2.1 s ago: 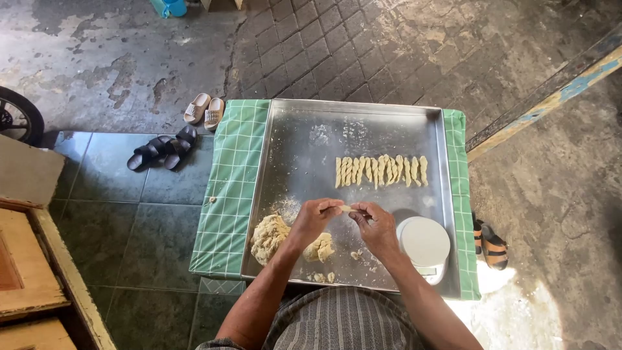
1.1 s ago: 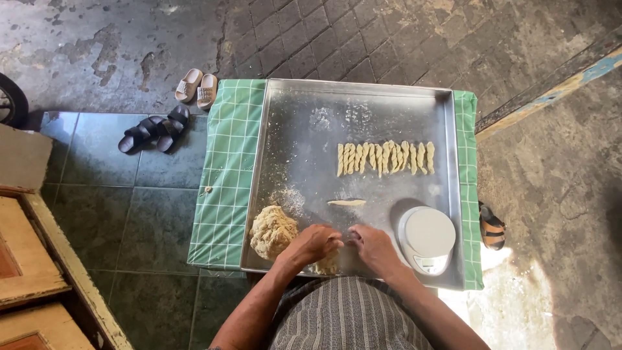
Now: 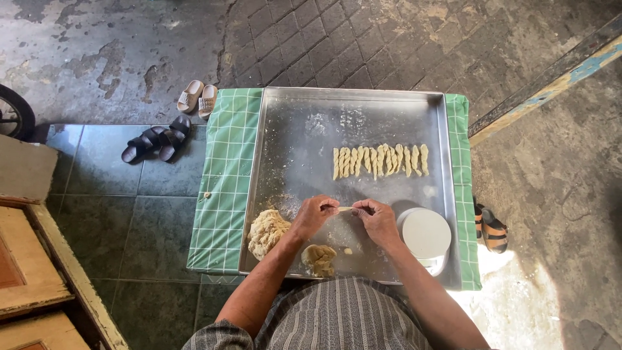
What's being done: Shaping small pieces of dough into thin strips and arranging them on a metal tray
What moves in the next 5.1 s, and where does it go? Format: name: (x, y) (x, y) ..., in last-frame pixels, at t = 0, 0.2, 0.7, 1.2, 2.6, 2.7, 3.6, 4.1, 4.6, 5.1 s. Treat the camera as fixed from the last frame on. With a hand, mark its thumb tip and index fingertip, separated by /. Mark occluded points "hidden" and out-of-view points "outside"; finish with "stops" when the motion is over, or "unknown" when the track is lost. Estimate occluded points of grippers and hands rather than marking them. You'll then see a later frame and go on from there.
left hand: (336, 211)/(339, 208) (334, 208)/(339, 208) (334, 224)/(342, 199) (330, 227)/(339, 204) (334, 217)/(342, 193) (331, 223)/(341, 198) (327, 228)/(336, 204) (337, 207)/(339, 204) (330, 209)/(334, 209) (325, 216)/(336, 204)
right hand: (354, 209)/(353, 209) (355, 207)/(353, 206) (350, 219)/(349, 200) (344, 227)/(352, 204) (340, 213)/(348, 191) (340, 222)/(350, 197) (344, 227)/(351, 202) (355, 213)/(353, 208) (355, 206)/(357, 206) (358, 214)/(354, 203)

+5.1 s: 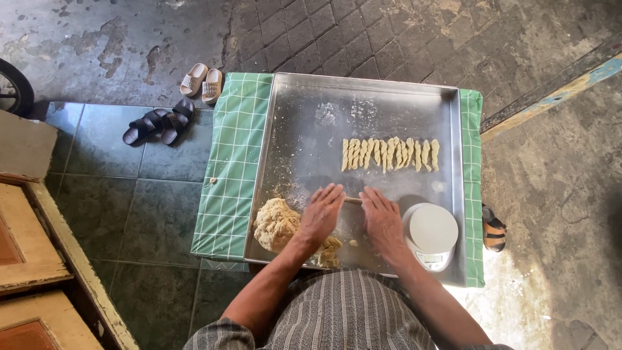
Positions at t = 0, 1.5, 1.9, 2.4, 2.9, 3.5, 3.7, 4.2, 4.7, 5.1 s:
left hand: (332, 208)/(344, 197) (345, 198)/(346, 188) (346, 193)/(345, 195) (340, 193)/(344, 192) (336, 191)/(339, 187) (332, 193)/(332, 190) (331, 194)/(331, 194) (348, 213)/(348, 188) (339, 206)/(346, 185) (335, 214)/(342, 188)
right hand: (365, 207)/(361, 197) (358, 198)/(358, 188) (358, 193)/(356, 194) (359, 193)/(358, 193) (361, 196)/(361, 192) (365, 194)/(366, 192) (365, 197)/(366, 196) (349, 212)/(352, 191) (343, 206)/(358, 183) (336, 210)/(346, 187)

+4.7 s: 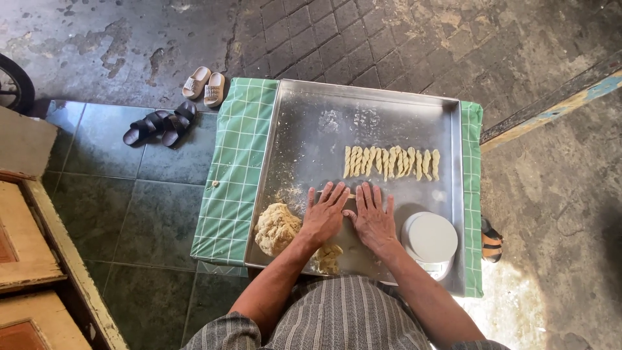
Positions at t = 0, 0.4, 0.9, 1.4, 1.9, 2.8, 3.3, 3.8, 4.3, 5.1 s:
left hand: (340, 212)/(348, 191) (336, 220)/(343, 194) (324, 227)/(337, 206) (331, 203)/(337, 199) (340, 208)/(348, 184) (331, 216)/(344, 190) (334, 205)/(336, 189) (325, 212)/(340, 195) (325, 221)/(340, 200) (320, 225)/(334, 204)
right hand: (344, 213)/(359, 190) (337, 216)/(347, 194) (344, 227)/(350, 207) (370, 203)/(371, 204) (346, 206)/(353, 185) (345, 212)/(349, 188) (354, 206)/(353, 200) (356, 212)/(352, 199) (342, 223)/(349, 199) (342, 234)/(353, 208)

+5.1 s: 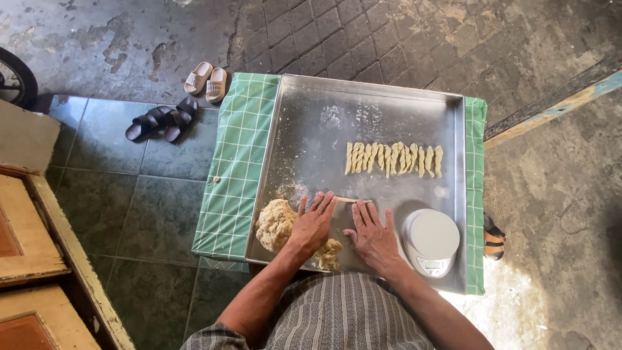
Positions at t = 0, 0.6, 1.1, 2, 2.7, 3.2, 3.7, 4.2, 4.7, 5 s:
small dough strip: (346, 199) (345, 197) (345, 196) (346, 194) (344, 195) (342, 202) (341, 197) (327, 191) (341, 197) (340, 197)
left hand: (321, 223)/(335, 202) (329, 221)/(339, 199) (334, 209)/(343, 186) (328, 213)/(341, 190) (334, 214)/(341, 190) (329, 233)/(339, 207) (317, 222)/(331, 201) (307, 221)/(319, 196) (340, 227)/(338, 197) (323, 217)/(334, 195)
right hand: (344, 231)/(355, 205) (339, 229)/(350, 201) (338, 210)/(350, 186) (340, 216)/(352, 189) (339, 214)/(348, 188) (336, 233)/(347, 206) (340, 229)/(353, 201) (325, 210)/(340, 186) (334, 223)/(346, 198) (334, 218)/(347, 192)

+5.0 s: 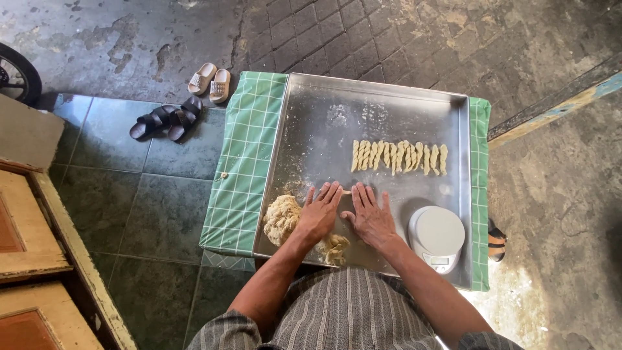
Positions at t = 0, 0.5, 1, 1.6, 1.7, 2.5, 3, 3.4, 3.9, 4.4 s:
small dough strip: (347, 192) (347, 197) (347, 201) (362, 195) (366, 195) (362, 194) (361, 192) (364, 187) (362, 191) (360, 195)
left hand: (330, 212)/(341, 190) (343, 216)/(344, 186) (330, 225)/(341, 206) (340, 196)/(343, 197) (345, 195)/(351, 192) (341, 218)/(356, 197) (334, 213)/(350, 192) (357, 203)/(366, 181) (348, 214)/(363, 189) (337, 224)/(354, 199)
right hand: (341, 213)/(354, 188) (339, 214)/(349, 189) (345, 231)/(355, 206) (377, 198)/(381, 199) (383, 198)/(384, 195) (359, 220)/(366, 198) (359, 221)/(371, 198) (364, 203)/(370, 183) (362, 211)/(367, 190) (360, 222)/(368, 199)

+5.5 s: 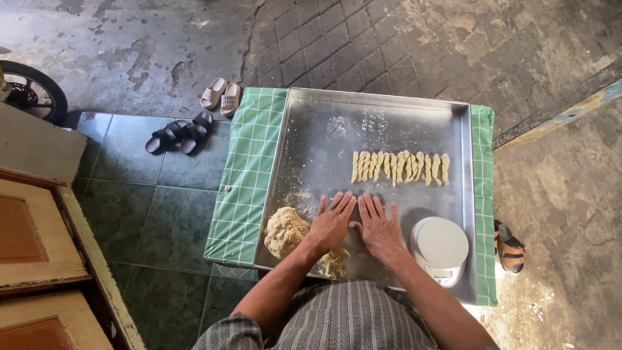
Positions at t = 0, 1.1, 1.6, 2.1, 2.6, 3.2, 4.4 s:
left hand: (348, 227)/(354, 200) (340, 215)/(352, 194) (328, 229)/(349, 209) (331, 231)/(349, 209) (335, 217)/(351, 198) stops
right hand: (353, 224)/(360, 200) (353, 216)/(366, 193) (353, 240)/(366, 212) (355, 236)/(367, 210) (359, 219)/(368, 198) (376, 216)/(371, 207) (353, 223)/(369, 196)

